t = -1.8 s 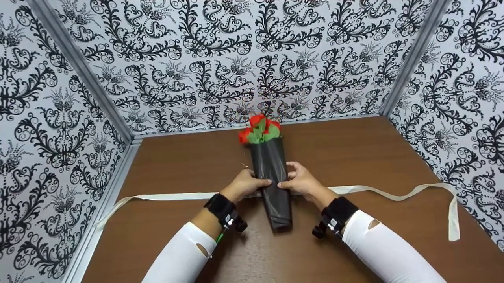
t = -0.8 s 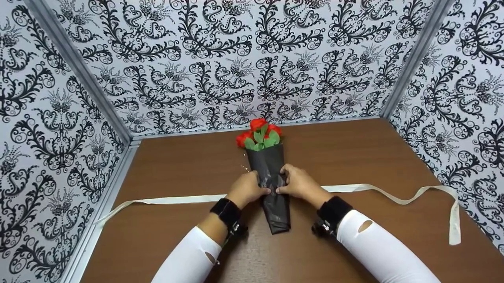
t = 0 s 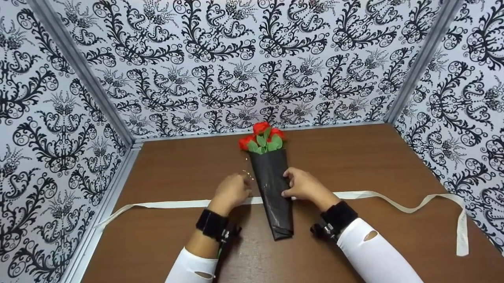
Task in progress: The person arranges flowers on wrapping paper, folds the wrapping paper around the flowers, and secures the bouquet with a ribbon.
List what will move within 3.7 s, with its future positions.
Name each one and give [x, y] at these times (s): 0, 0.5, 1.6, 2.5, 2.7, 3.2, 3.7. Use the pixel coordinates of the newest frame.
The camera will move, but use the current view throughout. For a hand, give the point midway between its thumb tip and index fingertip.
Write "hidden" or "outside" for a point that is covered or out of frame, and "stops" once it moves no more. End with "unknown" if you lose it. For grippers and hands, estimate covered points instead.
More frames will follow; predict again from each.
long cream ribbon: [295, 198] [295, 198] [296, 197] [297, 197] [296, 194] [295, 191] [294, 187]
left hand: [253, 192] [254, 200] [248, 204] [224, 197] [221, 191] [231, 169] [256, 171]
right hand: [285, 188] [301, 186] [312, 198] [314, 197] [311, 192] [310, 171] [313, 159]

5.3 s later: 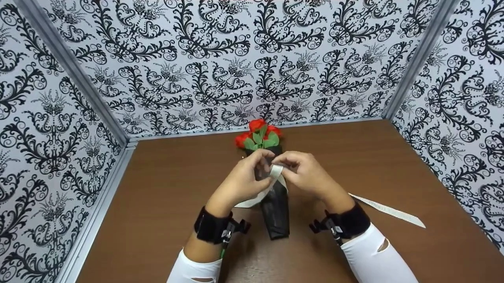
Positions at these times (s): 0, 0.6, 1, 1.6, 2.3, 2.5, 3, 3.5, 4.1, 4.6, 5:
left hand: [275, 170] [273, 165] [271, 174] [271, 174] [273, 161] [276, 164] [274, 177] [271, 174] [271, 174] [277, 184] [270, 179]

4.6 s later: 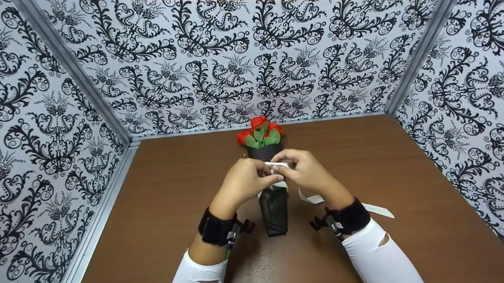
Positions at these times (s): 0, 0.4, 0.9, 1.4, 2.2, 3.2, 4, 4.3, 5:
long cream ribbon: [276, 183] [277, 184] [271, 183] [264, 179] [270, 182] [275, 187] [272, 187] [278, 187] [285, 184]
left hand: [278, 181] [271, 176] [263, 168] [240, 163] [218, 168] [210, 193] [205, 196] [225, 185] [283, 198]
right hand: [273, 169] [275, 167] [279, 166] [285, 166] [313, 169] [334, 189] [341, 189] [340, 188] [294, 179]

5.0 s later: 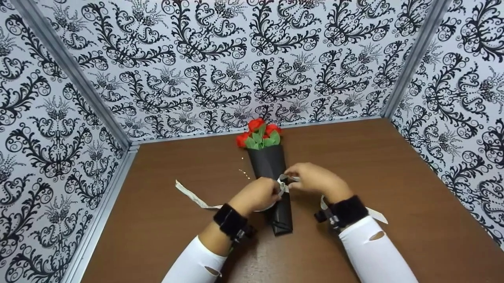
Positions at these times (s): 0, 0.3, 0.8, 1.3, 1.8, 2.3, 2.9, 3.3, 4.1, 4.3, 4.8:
long cream ribbon: [282, 186] [278, 186] [273, 187] [270, 189] [271, 189] [270, 190] [272, 190] stops
left hand: [280, 201] [272, 195] [249, 195] [237, 201] [234, 201] [231, 202] [232, 202] [232, 193] [225, 193] [228, 190] [233, 182]
right hand: [291, 182] [289, 182] [304, 186] [314, 188] [320, 188] [320, 188] [322, 188] [322, 182] [321, 181] [322, 179] [320, 174]

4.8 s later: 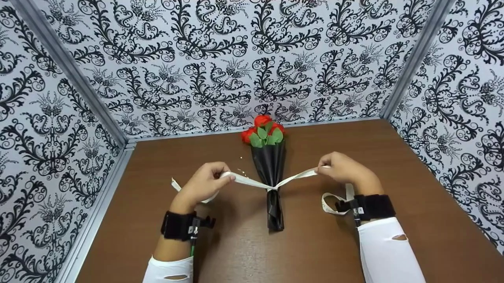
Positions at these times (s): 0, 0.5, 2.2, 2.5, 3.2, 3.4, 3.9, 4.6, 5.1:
left hand: [233, 182] [223, 185] [220, 206] [227, 200] [251, 200] [264, 205] [268, 211] [260, 194] [263, 201]
right hand: [320, 175] [329, 180] [324, 181] [320, 182] [282, 174] [278, 177] [276, 178] [282, 189] [283, 187]

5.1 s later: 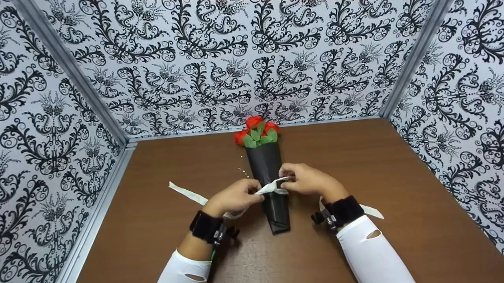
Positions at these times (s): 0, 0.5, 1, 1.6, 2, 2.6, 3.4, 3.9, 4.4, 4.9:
left hand: [263, 200] [256, 192] [242, 199] [228, 202] [225, 202] [224, 203] [238, 185] [254, 183] [262, 176] [260, 175]
right hand: [283, 185] [290, 185] [305, 189] [314, 192] [317, 191] [317, 189] [322, 179] [319, 176] [316, 173] [315, 174]

